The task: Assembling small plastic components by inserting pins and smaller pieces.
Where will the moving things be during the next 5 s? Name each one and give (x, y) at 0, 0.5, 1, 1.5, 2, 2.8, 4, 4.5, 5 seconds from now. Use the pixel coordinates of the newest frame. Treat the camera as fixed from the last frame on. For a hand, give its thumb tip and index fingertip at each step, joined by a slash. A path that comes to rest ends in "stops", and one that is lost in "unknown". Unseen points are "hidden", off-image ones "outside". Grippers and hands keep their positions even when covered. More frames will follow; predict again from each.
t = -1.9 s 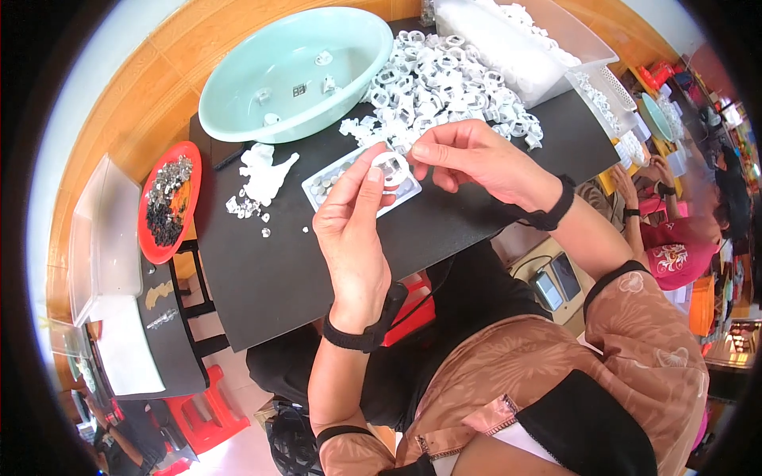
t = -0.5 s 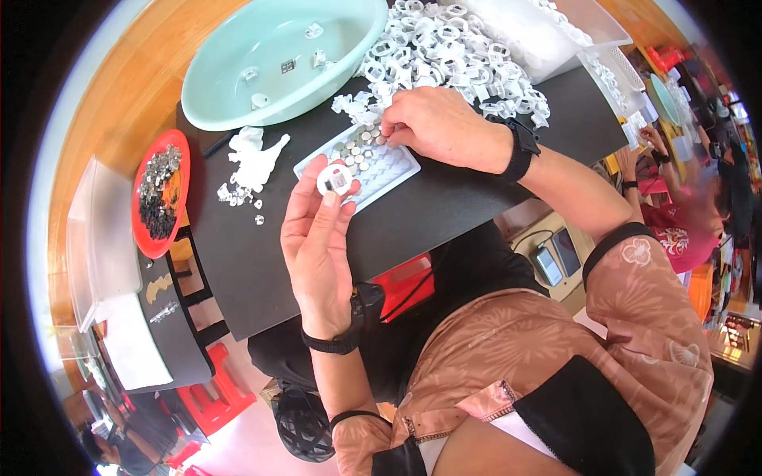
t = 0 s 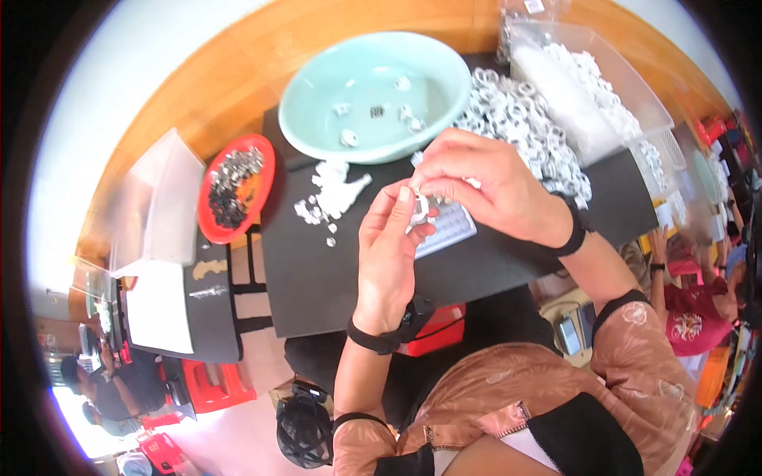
round white plastic LED housing: (417, 209) (367, 181) (360, 181) (360, 171) (353, 171) (355, 173) (343, 183) (351, 185) (360, 188)
silver button cell battery: (416, 190) (361, 160) (354, 164) (363, 167) (353, 164) (356, 173) hidden hidden hidden
left hand: (399, 192)/(414, 184) (351, 171)/(359, 160) (351, 171)/(353, 163) (365, 179)/(346, 150) (353, 179)/(336, 152) (347, 184)/(342, 160) (344, 177)/(338, 152) (354, 181)/(346, 149) (363, 187)/(359, 153)
right hand: (429, 187)/(421, 181) (374, 148)/(375, 145) (369, 165)/(372, 157) (374, 162)/(378, 155) (374, 163)/(377, 154) (372, 168)/(371, 153) (412, 157)/(405, 159) (451, 197)/(454, 195) (447, 197)/(449, 193)

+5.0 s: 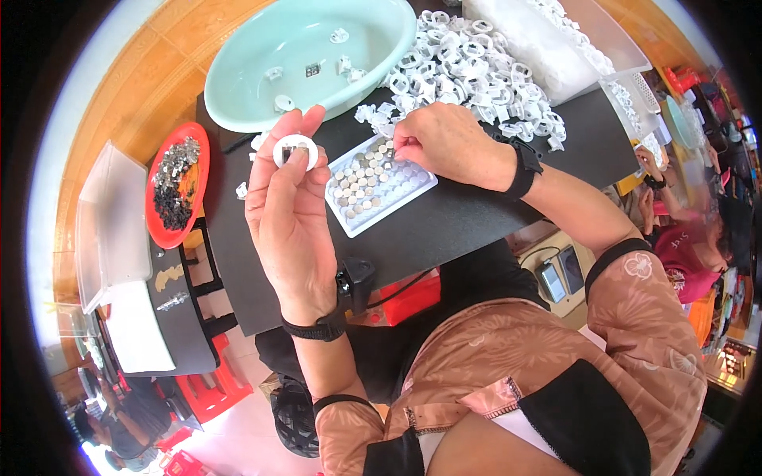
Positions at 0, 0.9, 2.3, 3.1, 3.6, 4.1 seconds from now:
round white plastic LED housing: (295, 154) (301, 130) (293, 132) stops
silver button cell battery: (394, 155) (299, 120) (294, 127) (298, 130) stops
left hand: (296, 153)/(290, 114) (285, 149)/(281, 115) (289, 150)/(275, 118) (282, 148)/(276, 114) (282, 144)/(278, 116) (296, 145)/(283, 117)
right hand: (403, 150)/(406, 146) (321, 122)/(314, 110) (318, 131)/(314, 116) (307, 127)/(305, 119) (304, 127)/(306, 118) (310, 119)/(304, 124)

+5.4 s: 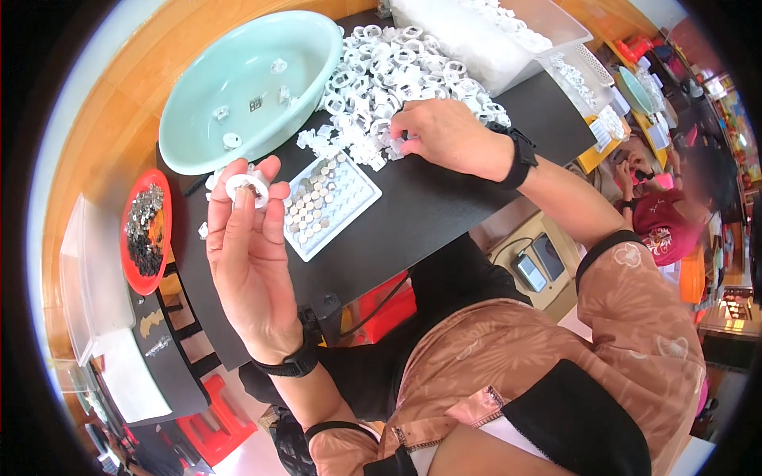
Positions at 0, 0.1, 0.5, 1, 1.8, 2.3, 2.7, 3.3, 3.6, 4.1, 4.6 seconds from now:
round white plastic LED housing: (248, 189) (255, 187) (293, 180) (195, 166) (241, 172) (229, 144) (225, 145) (222, 145) (222, 144) (213, 150) (198, 156)
small white plastic battery cover: (396, 146) (396, 145) (374, 131) (205, 128) (211, 149) (211, 124) (212, 131) (218, 141) (219, 142) (216, 147) (203, 153)
left hand: (234, 198)/(238, 162) (240, 196)/(247, 160) (280, 173)/(286, 159) (209, 156)/(210, 139) (211, 162)/(241, 135) (215, 160)/(219, 131) (208, 159)/(219, 130) (206, 163)/(221, 129) (205, 163)/(220, 129) (207, 159)/(210, 130) (193, 169)/(193, 138)
right hand: (407, 143)/(403, 134) (407, 143)/(404, 133) (378, 129)/(386, 122) (211, 121)/(223, 118) (227, 128)/(216, 126) (222, 116)/(223, 118) (218, 122)/(219, 123) (224, 127)/(229, 128) (226, 127)/(230, 128) (221, 135)/(217, 135) (203, 145)/(208, 145)

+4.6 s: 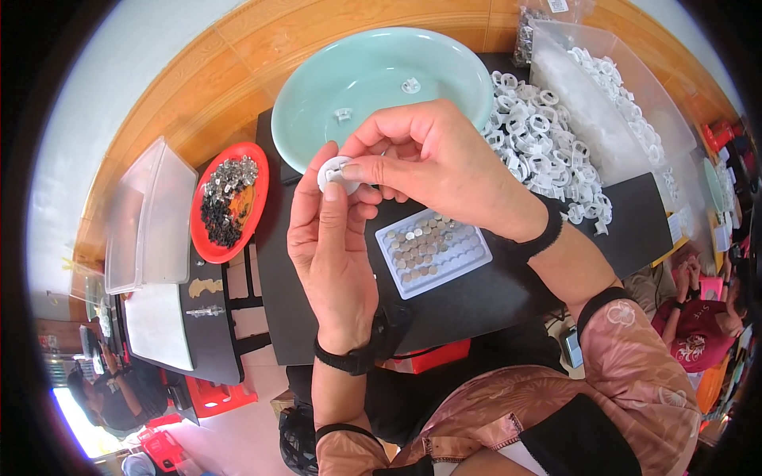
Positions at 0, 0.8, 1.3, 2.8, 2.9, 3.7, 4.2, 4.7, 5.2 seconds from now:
round white plastic LED housing: (338, 176) (328, 188) (325, 191) (336, 170) (338, 171) (348, 168) (347, 166) (344, 170) (338, 169)
left hand: (330, 189)/(331, 150) (314, 192)/(318, 166) (312, 193)/(318, 165) (329, 185)/(320, 146) (327, 186)/(317, 146) (330, 182)/(327, 145) (342, 183)/(300, 147) (348, 186)/(286, 153) (325, 184)/(292, 149)
right hand: (350, 171)/(351, 167) (347, 180)/(346, 178) (346, 186)/(344, 178) (351, 169)/(349, 158) (350, 174)/(350, 159) (355, 171)/(364, 157) (363, 152)/(352, 149) (362, 160)/(342, 153) (366, 158)/(359, 158)

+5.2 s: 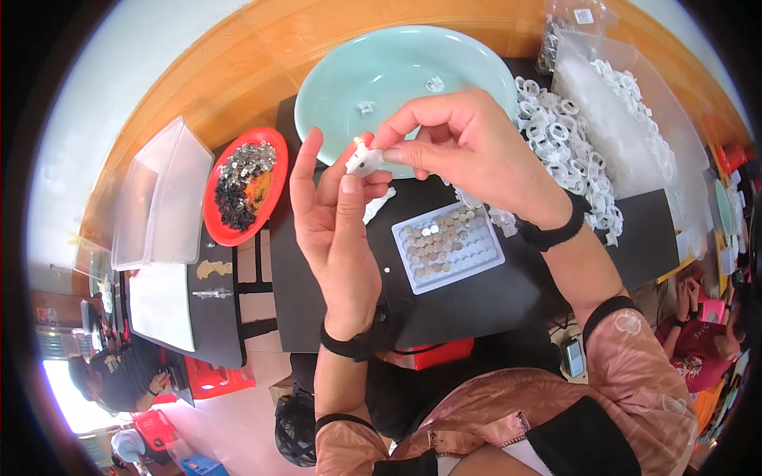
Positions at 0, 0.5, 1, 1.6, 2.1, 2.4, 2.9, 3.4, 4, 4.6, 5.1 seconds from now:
round white plastic LED housing: (363, 161) (352, 175) (353, 169) (327, 224) (376, 190) (449, 87) (457, 121) stops
round white plastic LED housing: hidden hidden hidden hidden hidden hidden hidden (509, 215) (454, 276) (436, 297) (414, 294)
left hand: (349, 174)/(317, 137) (356, 184)/(305, 144) (350, 182)/(336, 145) (321, 236)/(320, 209) (347, 281)/(329, 251) (373, 288)/(367, 264) (408, 287)/(406, 266) (462, 269)/(454, 236) (439, 285)/(439, 256) (428, 298)/(429, 260) (408, 292)/(412, 262)
right hand: (392, 152)/(385, 151) (387, 166)/(377, 159) (385, 166)/(376, 158) (354, 246)/(348, 233) (404, 190)/(399, 183) (446, 86)/(440, 78) (525, 184)/(523, 181) (517, 199)/(510, 194) (463, 264)/(455, 258) (454, 291)/(453, 286) (460, 234)/(459, 230)

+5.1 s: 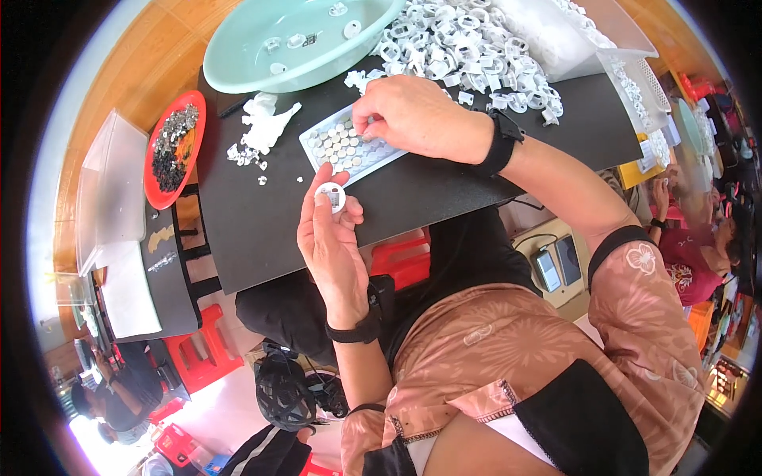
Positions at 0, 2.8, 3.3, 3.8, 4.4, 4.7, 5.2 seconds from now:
round white plastic LED housing: (330, 198) (336, 189) (344, 194) (318, 208) (317, 209) (324, 202) (337, 194)
silver button cell battery: (361, 134) (341, 179) (350, 188) hidden hidden hidden hidden
silver button cell battery: hidden hidden hidden hidden (347, 144) (350, 138) (340, 189)
left hand: (319, 194)/(325, 168) (337, 185)/(331, 163) (346, 193)/(348, 178) (321, 207)/(325, 196) (319, 207)/(324, 196) (327, 200)/(330, 184) (341, 193)/(346, 177)
right hand: (371, 130)/(369, 127) (353, 176)/(352, 175) (363, 190)/(365, 182) (379, 120)/(378, 117) (356, 140)/(359, 136) (358, 137)/(363, 135) (352, 190)/(355, 182)

